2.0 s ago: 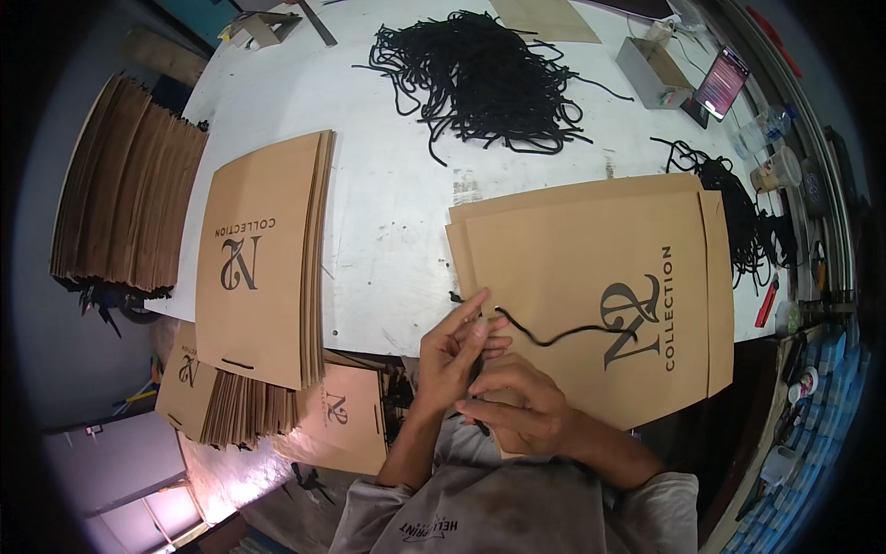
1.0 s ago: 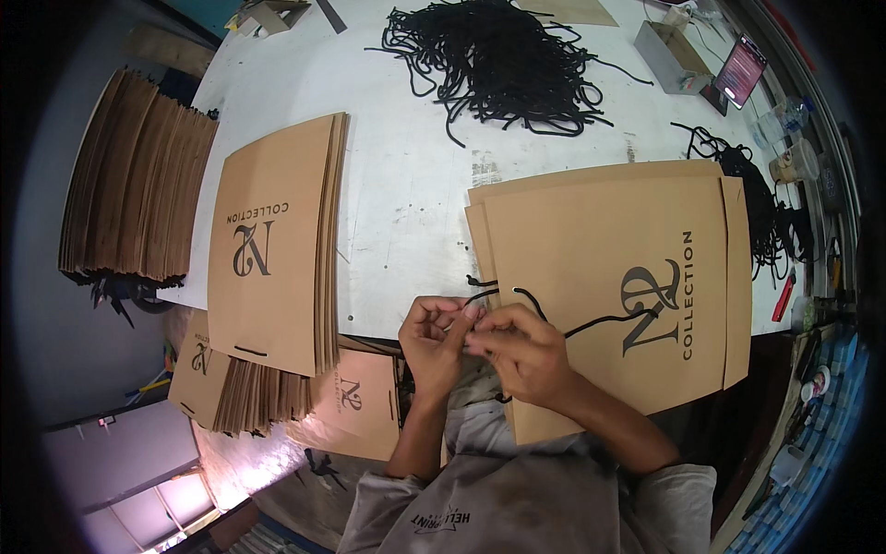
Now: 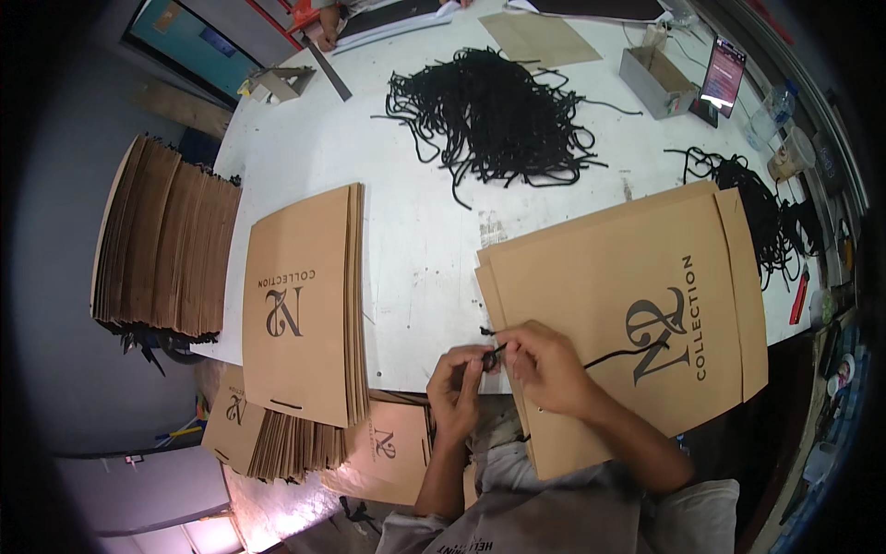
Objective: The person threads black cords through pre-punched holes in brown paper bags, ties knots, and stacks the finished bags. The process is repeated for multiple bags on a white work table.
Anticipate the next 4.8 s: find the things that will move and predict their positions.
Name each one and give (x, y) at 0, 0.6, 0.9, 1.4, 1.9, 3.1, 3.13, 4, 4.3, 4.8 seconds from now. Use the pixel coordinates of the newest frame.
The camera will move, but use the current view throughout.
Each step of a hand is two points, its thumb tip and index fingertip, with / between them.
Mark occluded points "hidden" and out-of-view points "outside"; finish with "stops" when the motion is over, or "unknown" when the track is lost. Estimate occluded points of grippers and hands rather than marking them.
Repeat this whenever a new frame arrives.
brown paper bag with logo: (629, 325) (639, 324) (642, 325) (643, 322) (641, 321) (650, 313) (650, 313) (643, 319) stops
black cord: (595, 361) (582, 351) (579, 344) (590, 338) (583, 337) (558, 340) (556, 340) (545, 331) stops
left hand: (477, 359)/(477, 355) (506, 386)/(485, 361) (535, 379)/(523, 357) (535, 393)/(533, 351) (537, 392)/(540, 364) (541, 393)/(553, 371) (539, 393)/(551, 369) (524, 387)/(524, 375) (520, 384)/(521, 377) (478, 401)/(475, 391)
right hand: (509, 355)/(498, 346) (661, 346)/(662, 326) (596, 385)/(597, 375) (563, 384)/(570, 379) (553, 386)/(562, 381) (520, 463)/(506, 454) (519, 467)/(504, 458) (539, 378)/(533, 378) (537, 384)/(529, 384) (550, 393)/(548, 362)

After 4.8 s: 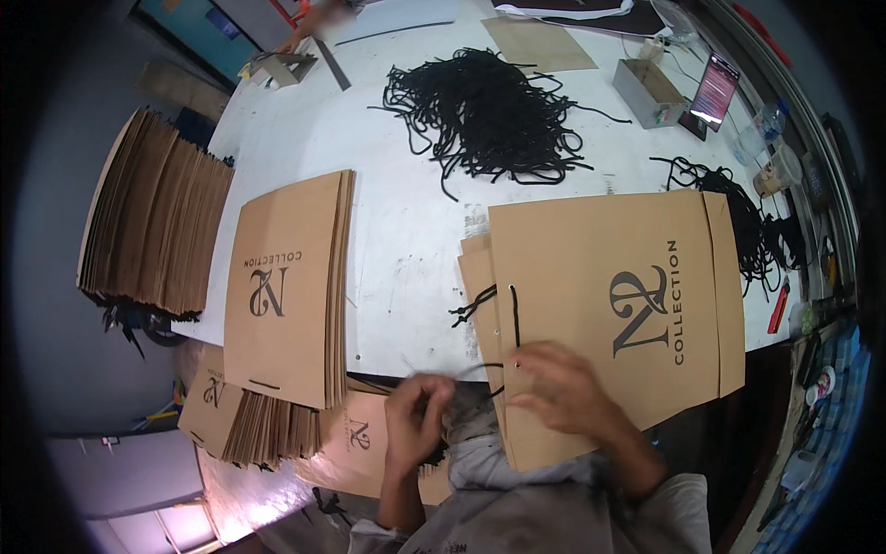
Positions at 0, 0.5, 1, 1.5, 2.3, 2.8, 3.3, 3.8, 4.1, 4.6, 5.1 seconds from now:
brown paper bag with logo: (619, 321) (552, 327) (255, 294) (289, 300) (281, 295) stops
black cord: (516, 324) (409, 367) (244, 396) (268, 390) stops
black cord: hidden hidden hidden hidden hidden (658, 305) (614, 328) (608, 329) stops
left hand: (451, 390)/(449, 380) (393, 371)/(396, 363) (246, 409)/(245, 405) (271, 401)/(268, 395) (283, 448)/(276, 436) (470, 356)/(458, 345) (484, 343)/(472, 333) (490, 362)/(476, 333) (487, 362)/(474, 334) (487, 351)/(482, 320) (485, 354)/(483, 325)
right hand: (523, 384)/(522, 353) (608, 339)/(627, 299) (671, 324)/(674, 309) (737, 261)/(746, 249) (749, 262)/(747, 247) (581, 354)/(582, 338) (516, 337)/(517, 333) (511, 335)/(514, 332) (514, 335)/(517, 331) (508, 334)/(511, 329) (510, 337)/(511, 335)

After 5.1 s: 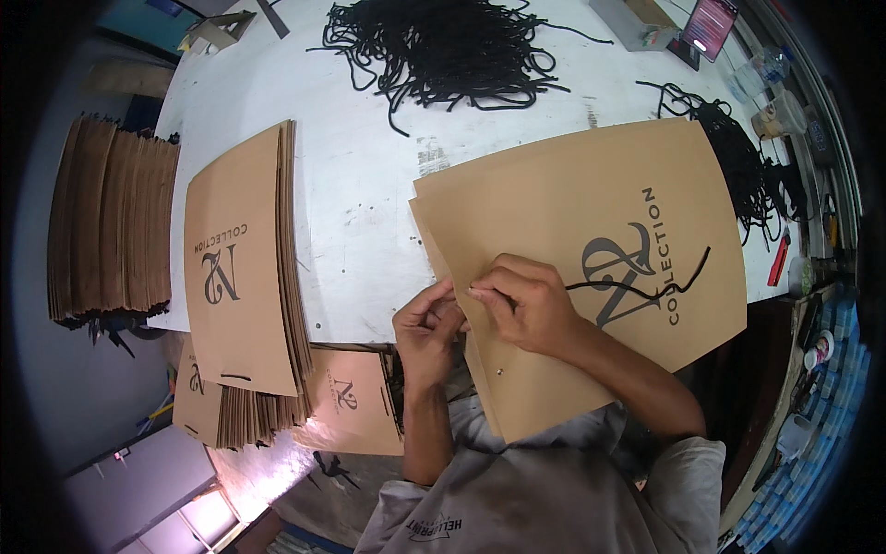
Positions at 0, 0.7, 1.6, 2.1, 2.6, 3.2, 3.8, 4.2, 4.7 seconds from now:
black cord: (602, 284) (604, 285) (527, 238) (523, 254) (517, 255) (528, 246) (536, 261) (526, 283) (497, 299)
left hand: (458, 307)/(453, 275) (456, 303)/(453, 269) (454, 319)/(459, 287) (441, 309)/(442, 301) (414, 318)/(416, 315) (496, 354)/(473, 324) (478, 368)/(476, 323) (417, 347)/(399, 321) (478, 377)/(472, 343)
right hand: (484, 289)/(484, 287) (490, 285)/(488, 276) (451, 375)/(445, 369) (466, 301)/(460, 304) (458, 310)/(451, 298) (572, 345)/(575, 337) (515, 368)/(522, 360) (522, 350)/(539, 341) (476, 391)/(473, 386)

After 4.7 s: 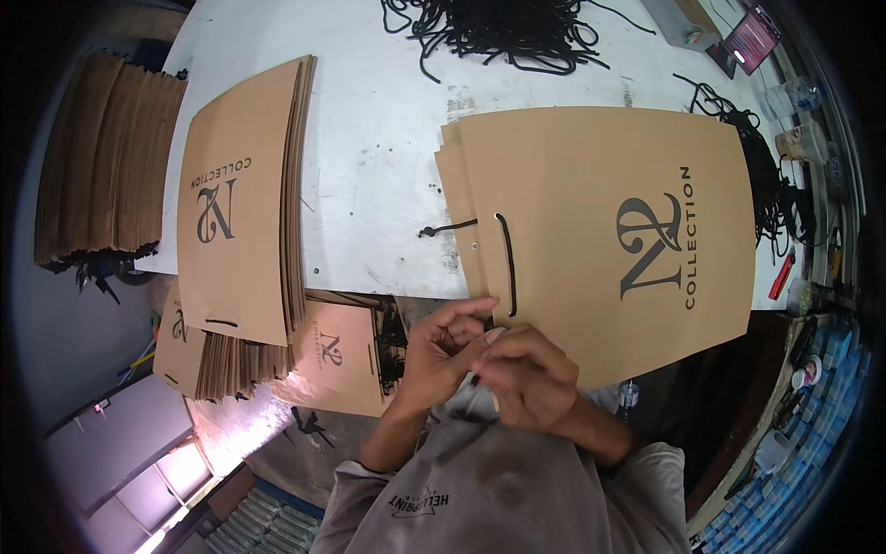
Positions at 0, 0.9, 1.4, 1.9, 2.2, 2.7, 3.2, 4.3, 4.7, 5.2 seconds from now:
brown paper bag with logo: (612, 247) (610, 250) (604, 251) (682, 265) (621, 255) (619, 288) (615, 294) (615, 290) (611, 293) (621, 293)
black cord: (509, 263) (499, 253) (500, 254) (589, 77) (524, 128) (453, 252) stops
black cord: hidden hidden hidden hidden hidden (749, 237) (613, 284) (599, 276) (570, 238) (587, 308)
left hand: (487, 341)/(484, 304) (461, 346)/(463, 341) (415, 323)/(397, 295) (327, 267)/(332, 245) (433, 244)/(426, 220) (452, 280)/(432, 255) (488, 283)/(479, 251) (494, 282)/(494, 253) (470, 316)/(482, 285) (458, 286)/(452, 264)
right hand: (487, 355)/(487, 348) (488, 328)/(485, 322) (620, 167)/(627, 106) (700, 408)/(699, 376) (648, 352)/(646, 336) (770, 235)/(764, 227) (525, 273)/(528, 261) (513, 277)/(524, 277) (502, 299)/(490, 282) (490, 278)/(486, 268)

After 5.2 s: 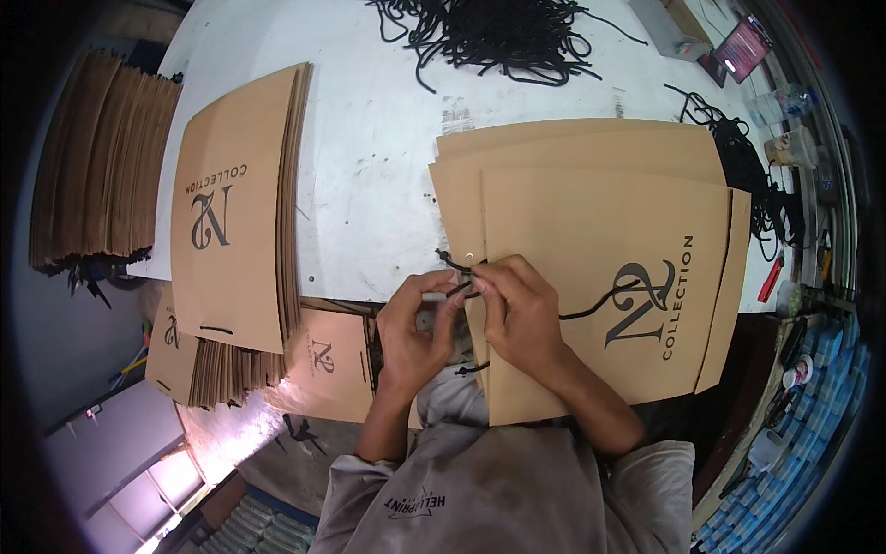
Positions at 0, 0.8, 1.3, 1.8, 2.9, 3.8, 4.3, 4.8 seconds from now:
brown paper bag with logo: (612, 299) (611, 303) (605, 286) (603, 242) (601, 242) (605, 241) (599, 241) (595, 246)
black cord: (579, 314) (562, 306) (549, 276) (476, 279) (491, 242) (485, 238) (482, 236) (473, 252)
left hand: (451, 294)/(446, 273) (448, 331)/(450, 326) (497, 328)/(484, 302) (464, 262)/(473, 248) (407, 313)/(395, 283) (452, 309)/(447, 300) (467, 305)/(470, 302) (404, 310)/(391, 282)
right hand: (483, 287)/(479, 276) (480, 289)/(473, 280) (625, 311)/(631, 291) (519, 297)/(521, 286) (500, 316)/(498, 304) (476, 302)/(471, 293) (491, 305)/(486, 301) (550, 285)/(574, 224)

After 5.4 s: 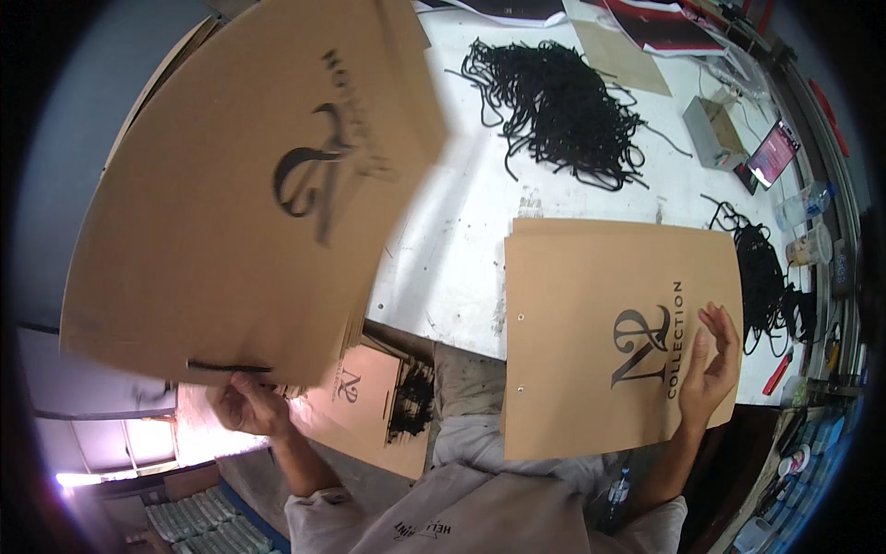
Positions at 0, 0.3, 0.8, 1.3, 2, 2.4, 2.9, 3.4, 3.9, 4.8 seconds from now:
brown paper bag with logo: (263, 208) (310, 239) (318, 238) (316, 228) stops
black cord: (230, 367) (275, 324) (273, 327) (274, 320) stops
brown paper bag with logo: (620, 341) (620, 341) (620, 341) (620, 341) (621, 340) (622, 340) (619, 339) (629, 336) (635, 327) (634, 330)
black cord: hidden hidden hidden (676, 297) (619, 334) (610, 335) (608, 341) (630, 383) (594, 337) (593, 321)
left hand: (231, 368)/(230, 365) (265, 339)/(269, 328) (268, 340)/(268, 329) (377, 327)/(374, 314) (519, 332)/(509, 301) (511, 331)/(516, 299) (516, 331)/(520, 299) (503, 342)/(495, 306) (495, 326)/(488, 311) (484, 361)/(485, 350)
right hand: (703, 334)/(719, 309) (749, 317)/(760, 310) (760, 324)/(761, 324) (684, 319)/(681, 317) (556, 343)/(554, 335) (542, 325)/(540, 321) (544, 322)/(543, 320) (519, 338)/(519, 325) (516, 309)/(515, 300) (504, 325)/(510, 309)

